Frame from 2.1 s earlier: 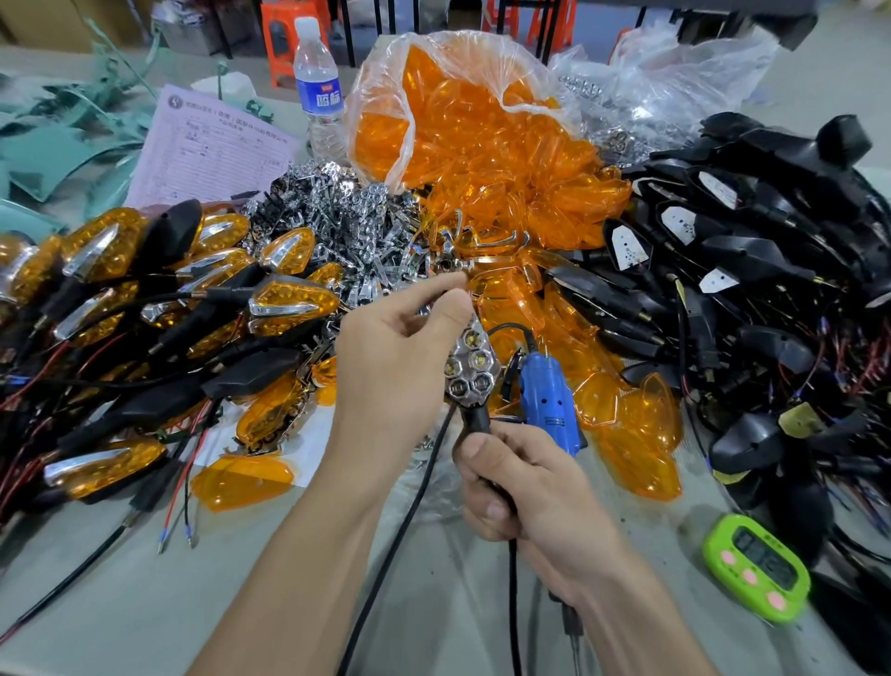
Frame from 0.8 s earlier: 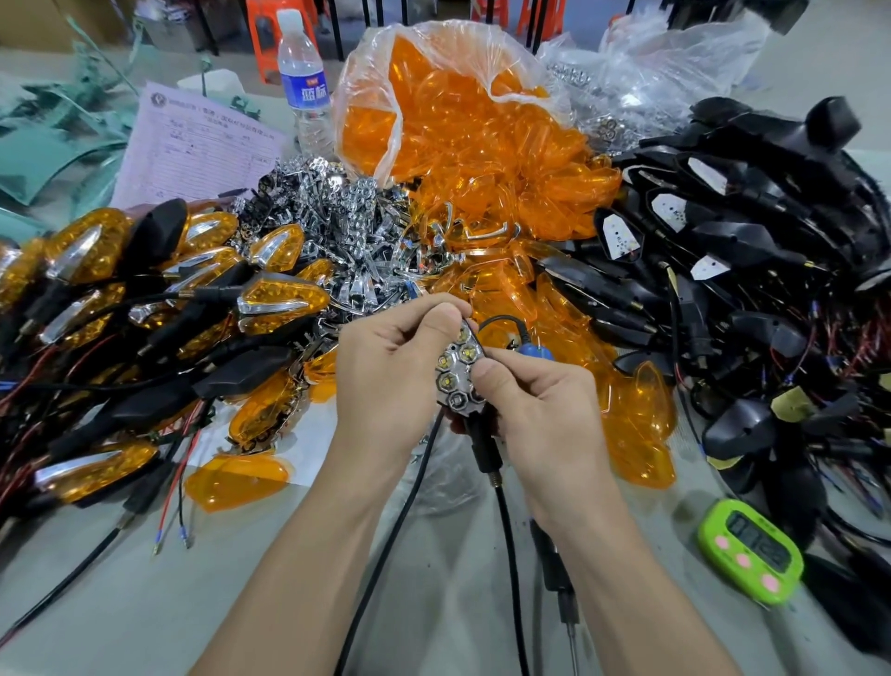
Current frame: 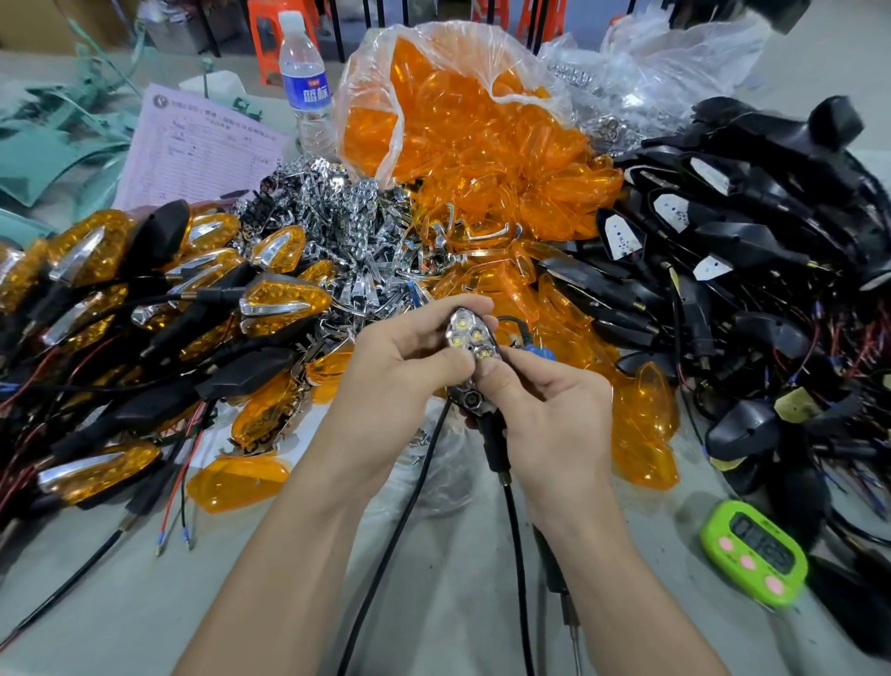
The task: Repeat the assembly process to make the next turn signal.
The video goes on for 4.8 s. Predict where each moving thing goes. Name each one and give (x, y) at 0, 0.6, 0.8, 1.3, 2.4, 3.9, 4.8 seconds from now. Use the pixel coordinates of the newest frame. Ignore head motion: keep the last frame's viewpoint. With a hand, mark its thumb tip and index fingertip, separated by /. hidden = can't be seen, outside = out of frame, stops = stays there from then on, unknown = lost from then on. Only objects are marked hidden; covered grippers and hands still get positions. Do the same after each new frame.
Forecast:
black turn signal housing with LED reflector and cable: (473, 368) (458, 379) (461, 375) (390, 375) (408, 354) (483, 380) (472, 380)
amber lens with chrome trim: hidden hidden hidden hidden (440, 382) (485, 367) (475, 371)
left hand: (464, 359)/(491, 311) (453, 325)/(471, 328) (455, 325)/(476, 326) (388, 353)/(406, 358) (416, 337)/(434, 305) (454, 364)/(463, 328) (459, 367)/(462, 339)
right hand: (474, 356)/(468, 338) (456, 395)/(441, 363) (459, 395)/(453, 351) (421, 375)/(419, 378) (445, 369)/(442, 359) (452, 387)/(481, 339) (451, 384)/(461, 354)

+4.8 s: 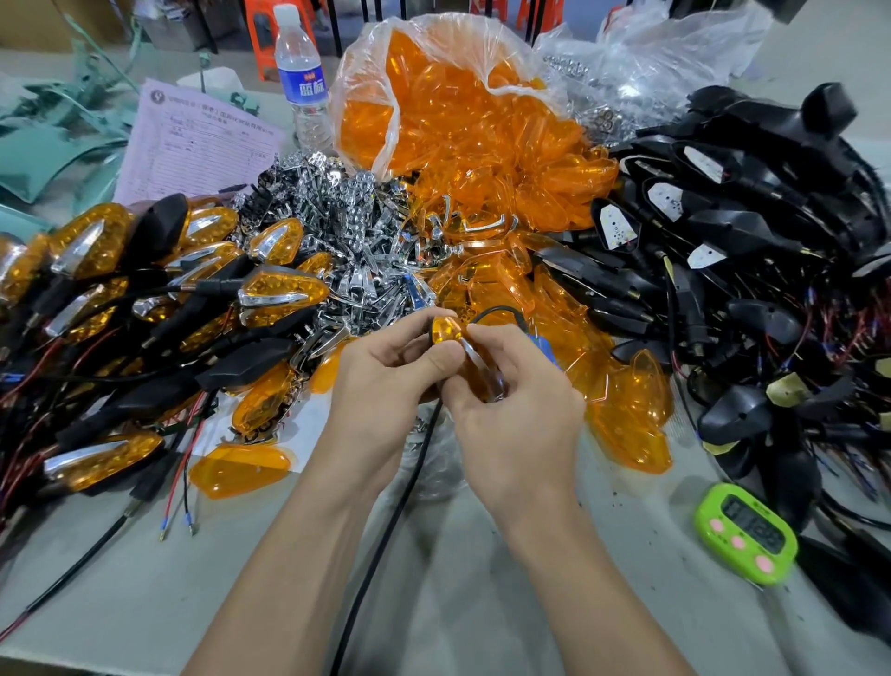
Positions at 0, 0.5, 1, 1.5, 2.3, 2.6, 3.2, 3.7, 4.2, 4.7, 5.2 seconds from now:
black turn signal housing with LED reflector and cable: (466, 365) (458, 363) (464, 348) (460, 384) (484, 348) (486, 366) (485, 355) (487, 357) (466, 371) (484, 364) (473, 329)
amber lens with chrome trim: (469, 357) (445, 348) (442, 349) (449, 378) (508, 359) (510, 384) (496, 372) (495, 373) (469, 385) (494, 360) (478, 293)
left hand: (454, 353)/(457, 326) (418, 328)/(439, 304) (420, 330)/(439, 298) (444, 323)/(466, 337) (487, 381)/(497, 325) (476, 389)/(491, 309) (484, 353)/(528, 338) (484, 347)/(526, 341) (456, 319)/(486, 330) (435, 366)/(450, 294) (505, 356)/(498, 292)
right hand: (445, 369)/(454, 339) (462, 354)/(449, 329) (459, 367)/(444, 321) (450, 383)/(447, 380) (496, 385)/(508, 310) (488, 407)/(489, 346) (462, 400)/(474, 339) (458, 390)/(484, 319) (475, 367)/(452, 372) (512, 333)/(479, 382) (495, 357)/(497, 278)

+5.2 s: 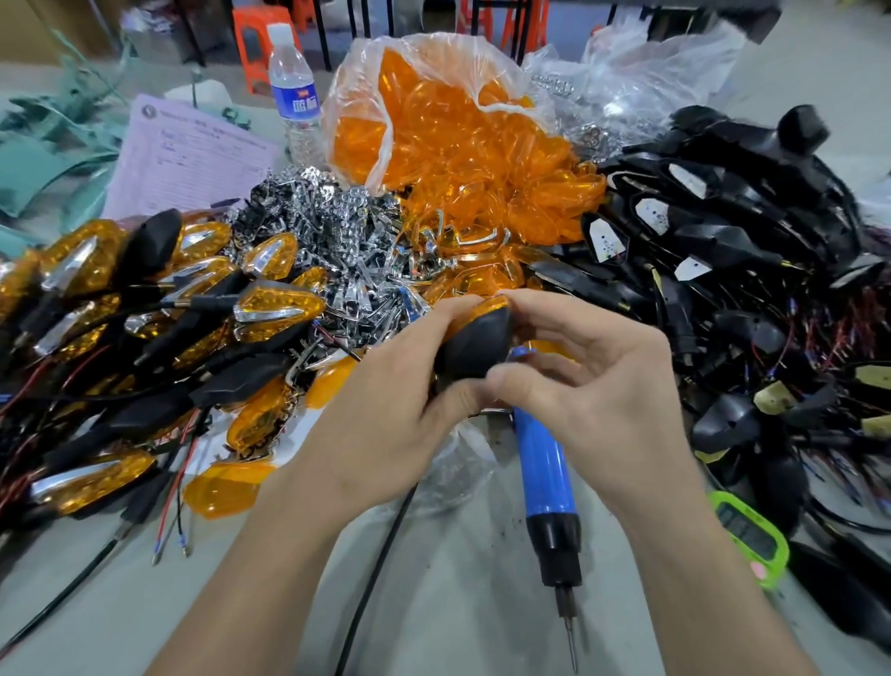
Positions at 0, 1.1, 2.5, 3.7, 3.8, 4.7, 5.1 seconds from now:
black turn signal housing with LED reflector and cable: (473, 344) (468, 347) (485, 375) (506, 357) (503, 358) (485, 376) (484, 359)
amber lens with chrome trim: (477, 309) hidden (483, 365) (488, 362) (480, 358) (456, 357) (461, 333)
left hand: (505, 371)/(497, 308) (495, 380)/(487, 283) (458, 295)/(515, 315) (465, 353)/(465, 309) (471, 362)/(466, 306) (455, 345)/(460, 313) (463, 343)/(441, 281)
right hand: (496, 372)/(497, 295) (465, 342)/(476, 301) (500, 319)/(454, 329) (451, 371)/(468, 336) (458, 383)/(460, 329) (433, 433)/(466, 323) (449, 389)/(487, 331)

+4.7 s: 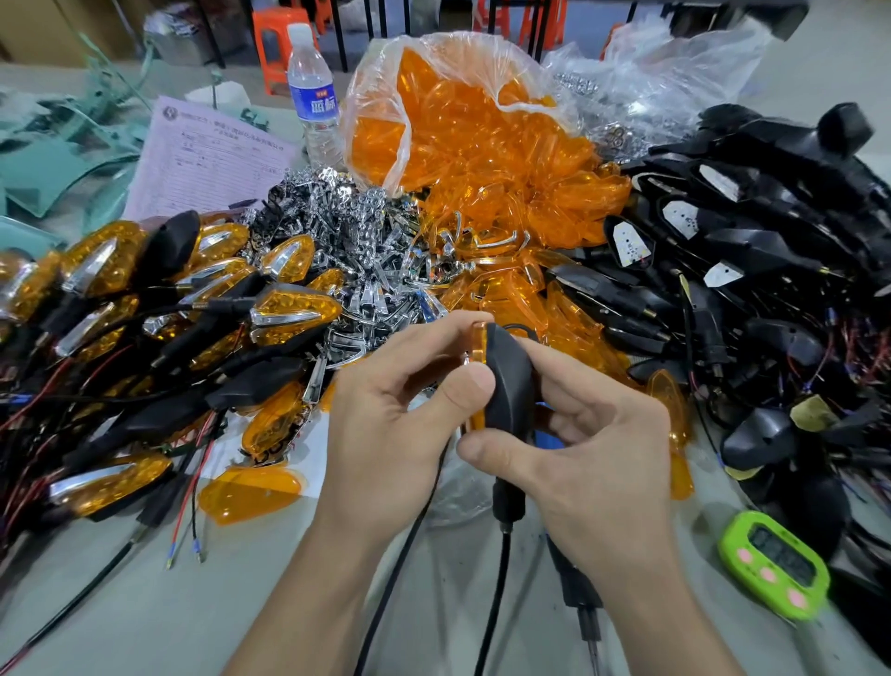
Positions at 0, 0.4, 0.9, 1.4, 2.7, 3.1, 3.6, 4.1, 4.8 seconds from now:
black turn signal housing with LED reflector and cable: (508, 390) (506, 371) (510, 368) (482, 403) (507, 391) (489, 368) (481, 360) (471, 377) (492, 377)
amber lens with chrome trim: (477, 369) (482, 344) (483, 354) (482, 395) (526, 375) (502, 348) (498, 347) (482, 364) (494, 372)
left hand: (477, 358)/(481, 322) (485, 355)/(463, 289) (482, 374)/(477, 319) (481, 319)/(512, 354) (510, 341)/(529, 349) (483, 334)/(487, 302) (488, 348)/(484, 307) (491, 331)/(501, 314) (503, 358)/(518, 326)
right hand: (452, 450)/(489, 335) (469, 402)/(509, 342) (475, 415)/(522, 366) (482, 391)/(456, 366) (527, 328)/(476, 351) (484, 363)/(481, 329) (486, 377)/(492, 319) (464, 392)/(487, 325) (464, 382)/(464, 327)

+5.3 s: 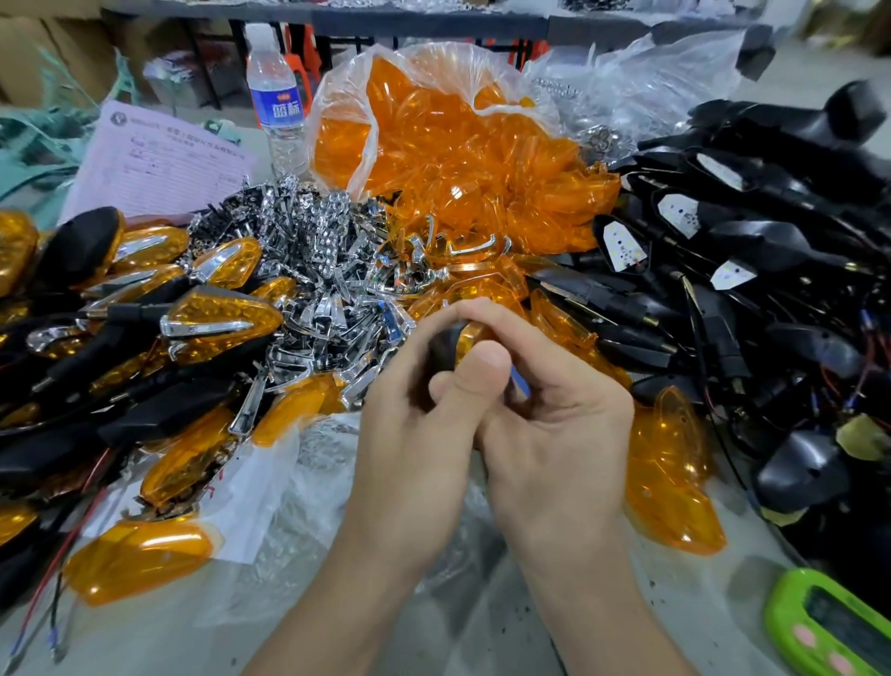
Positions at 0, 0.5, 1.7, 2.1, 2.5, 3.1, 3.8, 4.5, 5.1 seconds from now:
black turn signal housing with LED reflector and cable: (448, 351) (458, 358) (457, 385) (446, 394) (466, 396) (467, 404) (413, 378) (303, 364) (333, 366)
amber lens with chrome trim: (473, 339) (487, 366) (464, 370) (437, 383) (460, 383) (465, 394) (362, 330) hidden hidden
left hand: (510, 356)/(516, 324) (468, 357)/(501, 325) (443, 340)/(460, 312) (400, 325)/(445, 335) (436, 342)/(476, 302) (452, 359)/(481, 334) (401, 313)/(395, 279) (288, 311)/(314, 308) (313, 313)/(355, 307)
right hand: (442, 376)/(467, 311) (432, 398)/(447, 331) (427, 372)/(477, 288) (434, 362)/(412, 314) (458, 392)/(455, 309) (473, 403)/(450, 335) (397, 416)/(389, 296) (376, 480)/(366, 496) (415, 454)/(401, 471)

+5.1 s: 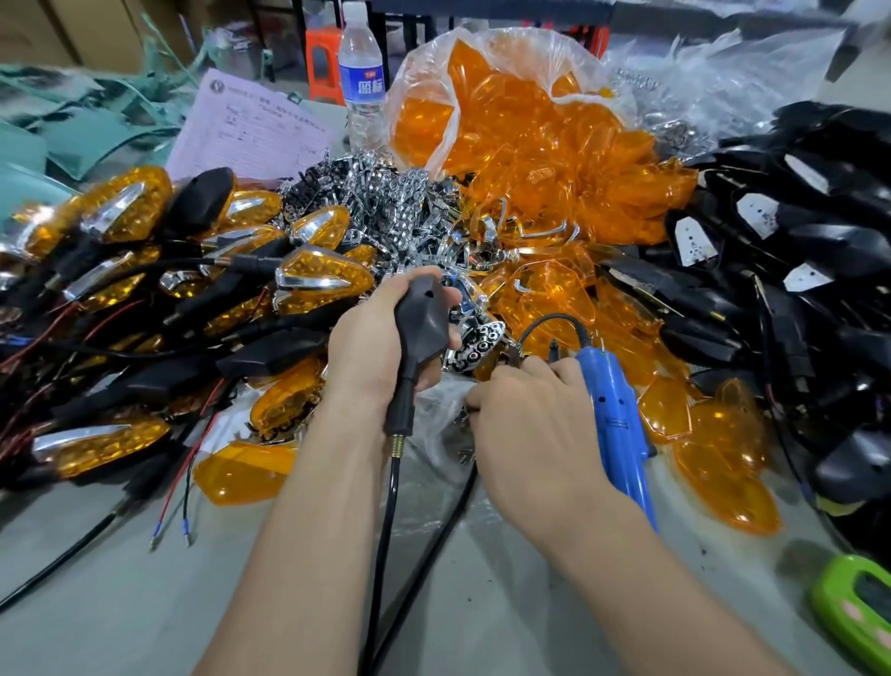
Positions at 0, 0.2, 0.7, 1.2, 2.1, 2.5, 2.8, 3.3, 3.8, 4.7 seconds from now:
black turn signal housing with LED reflector and cable: (420, 328) (423, 325) (434, 330) (461, 345) (473, 348) (455, 344) (456, 343) (470, 406) (472, 444) (436, 460)
blue electric screwdriver: (620, 453) (620, 453) (620, 453) (620, 453) (620, 453) (620, 453) (625, 468) outside outside outside
small screw: hidden hidden (508, 336) (476, 307) (484, 317) hidden hidden hidden hidden hidden
left hand: (408, 278)/(446, 275) (410, 278)/(450, 274) (421, 280)/(460, 283) (450, 294)/(488, 293) (462, 305)/(503, 303) (444, 297)/(480, 293) (448, 298)/(481, 297) (456, 346)/(495, 342) (448, 381)/(480, 366) (417, 394)/(451, 384)
right hand: (487, 415)/(475, 428) (464, 434)/(455, 436) (515, 330)/(506, 336) (481, 309)/(482, 312) (482, 335)/(521, 318) (591, 415)/(649, 429) (577, 461)/(627, 445) (772, 282)/(812, 284) (742, 283)/(754, 249) (653, 388)/(695, 350)

